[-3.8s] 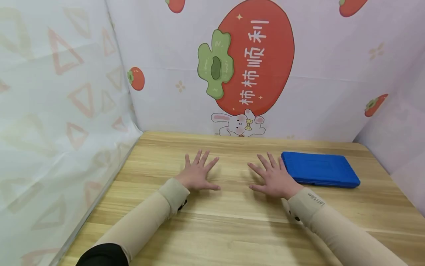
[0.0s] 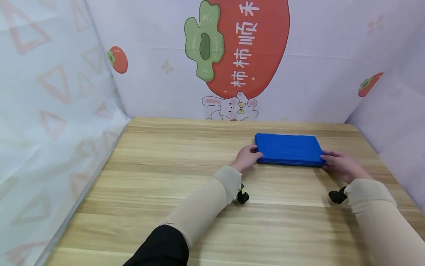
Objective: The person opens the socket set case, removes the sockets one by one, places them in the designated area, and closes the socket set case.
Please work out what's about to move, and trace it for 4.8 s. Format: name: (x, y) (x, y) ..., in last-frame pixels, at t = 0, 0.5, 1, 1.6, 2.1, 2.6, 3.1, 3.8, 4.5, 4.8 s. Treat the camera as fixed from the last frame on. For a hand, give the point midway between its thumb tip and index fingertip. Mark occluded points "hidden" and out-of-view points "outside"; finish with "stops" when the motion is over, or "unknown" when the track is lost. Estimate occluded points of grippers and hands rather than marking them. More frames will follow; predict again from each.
blue plastic socket set case: (290, 149) (274, 150) (256, 150) (248, 151) (241, 151) (237, 154) stops
left hand: (262, 150) (245, 147) (227, 146) (226, 143) (229, 150) (224, 154) (224, 153) (224, 152) (223, 153) (223, 155)

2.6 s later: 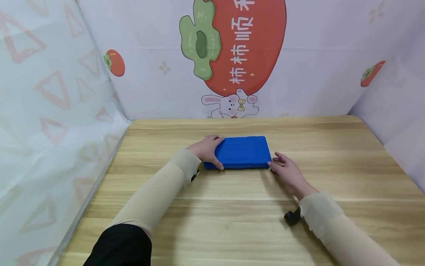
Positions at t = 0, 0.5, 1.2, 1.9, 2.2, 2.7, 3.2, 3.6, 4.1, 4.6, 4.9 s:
left hand: (225, 152) (226, 151) (225, 150) (225, 151) (224, 154) (221, 158) (218, 156) (218, 155) (215, 148) (211, 138) (211, 134)
right hand: (273, 159) (251, 175) (245, 167) (243, 169) (241, 170) (241, 168) (244, 169) (256, 169) (261, 169) (262, 171) (259, 168)

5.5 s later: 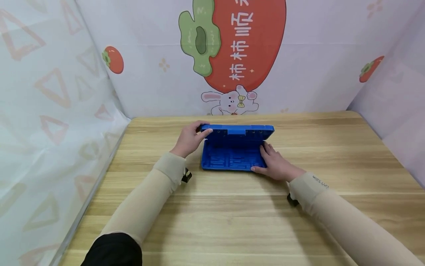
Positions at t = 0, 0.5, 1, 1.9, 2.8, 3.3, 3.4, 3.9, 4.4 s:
left hand: (211, 126) (205, 116) (205, 120) (203, 131) (218, 153) (221, 169) (221, 169) unknown
right hand: (257, 157) (256, 161) (256, 163) (254, 166) unknown

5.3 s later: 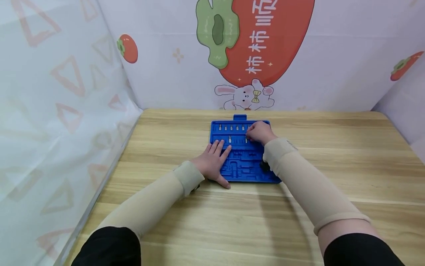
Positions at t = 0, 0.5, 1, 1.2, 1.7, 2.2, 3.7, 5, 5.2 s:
small silver bit socket: (246, 140) (247, 141) (247, 140) (247, 140) (248, 132) (266, 129) (280, 138) stops
right hand: (248, 135) (247, 136) (247, 132) (247, 133) (249, 127) (268, 123) (281, 134) (263, 123) (251, 126)

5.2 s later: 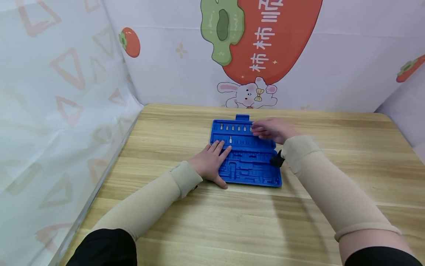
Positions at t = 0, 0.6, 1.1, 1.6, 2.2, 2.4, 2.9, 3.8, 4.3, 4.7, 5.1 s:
small silver bit socket: (231, 140) (231, 140) (231, 141) (230, 140) (232, 128) (237, 126) (240, 129) (288, 128) (294, 135) (289, 138) (288, 139)
right hand: (254, 124) (234, 136) (233, 134) (232, 138) (236, 124) (240, 122) (243, 124) (287, 124) (293, 131) (289, 136) (288, 136)

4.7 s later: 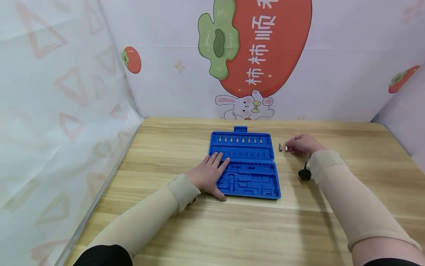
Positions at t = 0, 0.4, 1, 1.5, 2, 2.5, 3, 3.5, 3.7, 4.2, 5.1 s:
right hand: (286, 145) (286, 145) (284, 145) (283, 145) (281, 147) (280, 148) (282, 147) (281, 147) (282, 145) (278, 133) (261, 136)

